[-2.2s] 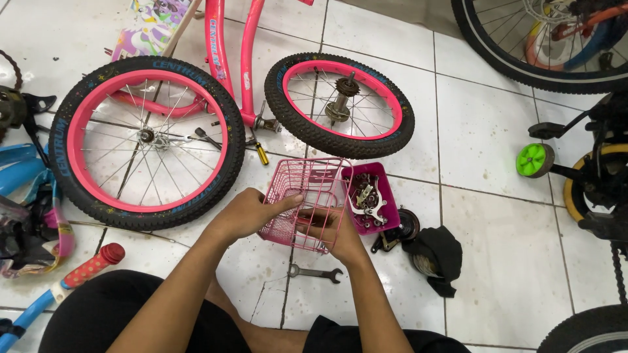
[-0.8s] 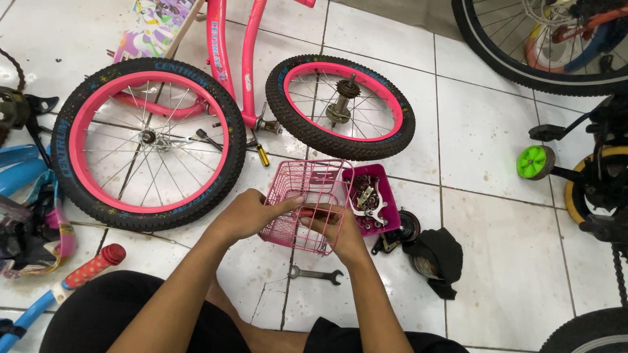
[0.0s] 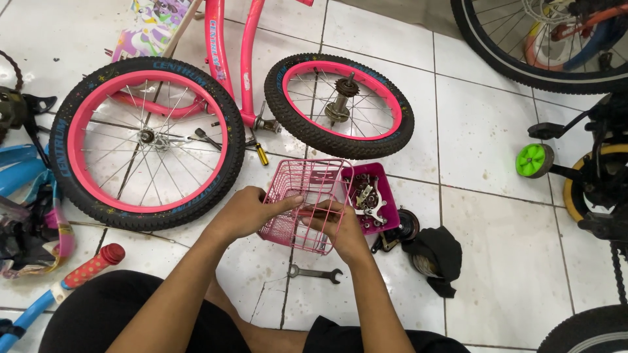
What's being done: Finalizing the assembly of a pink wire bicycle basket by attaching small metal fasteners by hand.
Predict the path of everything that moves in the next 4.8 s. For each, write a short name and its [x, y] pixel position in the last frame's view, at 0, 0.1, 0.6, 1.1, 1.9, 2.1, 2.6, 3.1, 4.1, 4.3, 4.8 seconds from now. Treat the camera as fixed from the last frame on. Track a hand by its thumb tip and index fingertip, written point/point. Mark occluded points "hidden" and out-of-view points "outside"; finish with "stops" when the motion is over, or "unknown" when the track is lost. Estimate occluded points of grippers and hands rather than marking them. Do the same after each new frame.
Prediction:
left hand: [302, 202]/[270, 214] [302, 202]/[269, 216] [303, 203]/[271, 216] [302, 203]/[273, 216] [302, 203]/[273, 219] [302, 200]/[273, 216] [303, 200]/[273, 218] [301, 202]/[273, 219] [271, 211]/[270, 204] stops

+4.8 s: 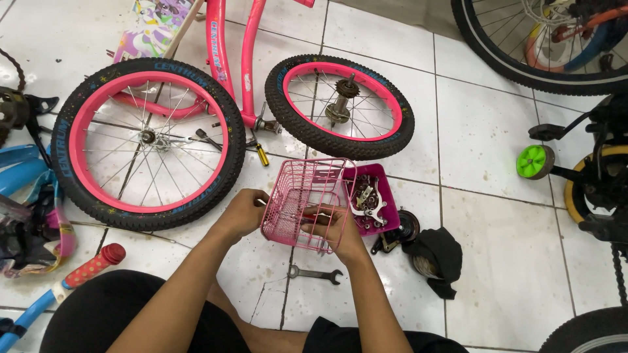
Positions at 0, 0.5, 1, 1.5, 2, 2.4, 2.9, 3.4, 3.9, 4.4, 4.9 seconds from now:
right hand: [301, 231]/[305, 213] [301, 230]/[305, 212] [314, 214]/[311, 205] [296, 222]/[304, 221] [280, 221]/[288, 213] stops

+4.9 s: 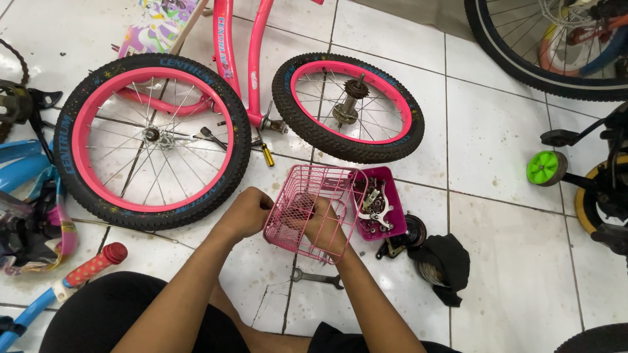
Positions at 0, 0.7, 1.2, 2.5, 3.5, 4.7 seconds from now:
pink wire basket: [312, 212] [311, 212] [312, 212] [311, 212] [311, 212] [307, 192]
left hand: [276, 211]/[272, 212] [276, 209]/[273, 212] [276, 211]/[272, 214] [276, 211]/[272, 211] [274, 212]/[272, 214] [349, 219]/[349, 212]
right hand: [280, 222]/[288, 212] [281, 220]/[287, 211] [279, 222]/[285, 212] [281, 223]/[288, 213] [281, 220]/[289, 211] [362, 240]/[380, 236]

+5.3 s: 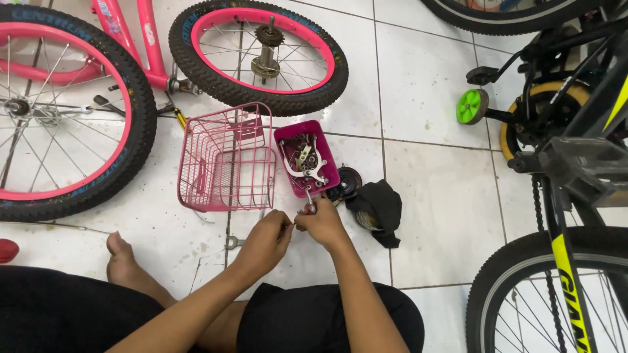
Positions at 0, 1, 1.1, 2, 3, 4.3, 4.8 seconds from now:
left hand: [289, 227]/[289, 227] [286, 223]/[284, 224] [287, 225]/[283, 225] [289, 215]/[288, 218] [291, 219]/[283, 212] stops
right hand: [294, 220]/[301, 218] [312, 210]/[314, 215] [317, 215]/[316, 222] [293, 221]/[289, 212] [295, 223]/[290, 216] [294, 221]/[290, 216] [288, 222]/[291, 220]

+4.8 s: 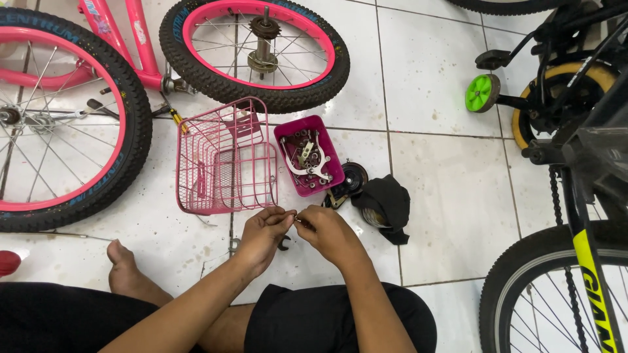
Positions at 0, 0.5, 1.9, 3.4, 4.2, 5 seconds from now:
pink wire basket: [227, 160] [227, 160] [227, 160] [227, 160] [217, 175] [206, 199]
flat metal mounting plate: [207, 221] [207, 221] [207, 221] [207, 221] [207, 221] [139, 160]
left hand: [295, 217]/[286, 211] [295, 218]/[289, 209] [294, 220]/[296, 213] [269, 271]/[263, 264] [219, 191]/[212, 183] [131, 182]/[132, 169]
right hand: [295, 225]/[298, 222] [298, 224]/[297, 226] [294, 222]/[297, 225] [295, 213]/[294, 184] [283, 191]/[283, 175] [311, 171]/[303, 165]

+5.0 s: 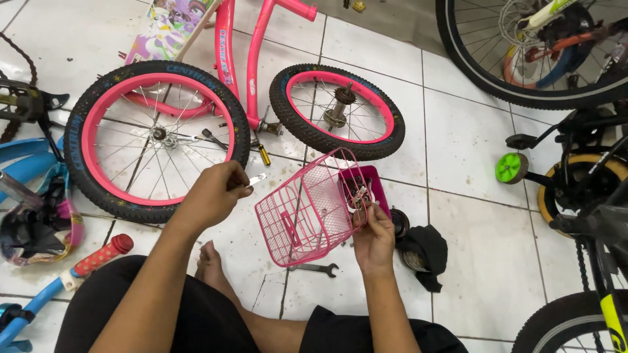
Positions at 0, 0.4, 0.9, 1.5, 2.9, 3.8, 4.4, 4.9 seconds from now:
pink wire basket: [312, 211] [308, 210] [303, 217] [300, 221] [307, 216] [308, 190] [308, 201] [299, 213]
flat metal mounting plate: [256, 179] [270, 202] [286, 232] [295, 249] [303, 220] [295, 215] [282, 194] [294, 204]
left hand: [245, 194]/[246, 186] [257, 203]/[266, 204] [273, 223]/[273, 219] [287, 238]/[279, 179] [296, 225]/[282, 203] [288, 216]/[285, 198] [271, 195]/[272, 193] [276, 206]/[282, 201]
right hand: [372, 209]/[365, 203] [366, 211]/[360, 206] [362, 213]/[357, 210] [364, 213]/[358, 205] [366, 200]/[344, 194] [306, 238]/[347, 182] [332, 218]/[336, 193] [328, 206]/[324, 209]

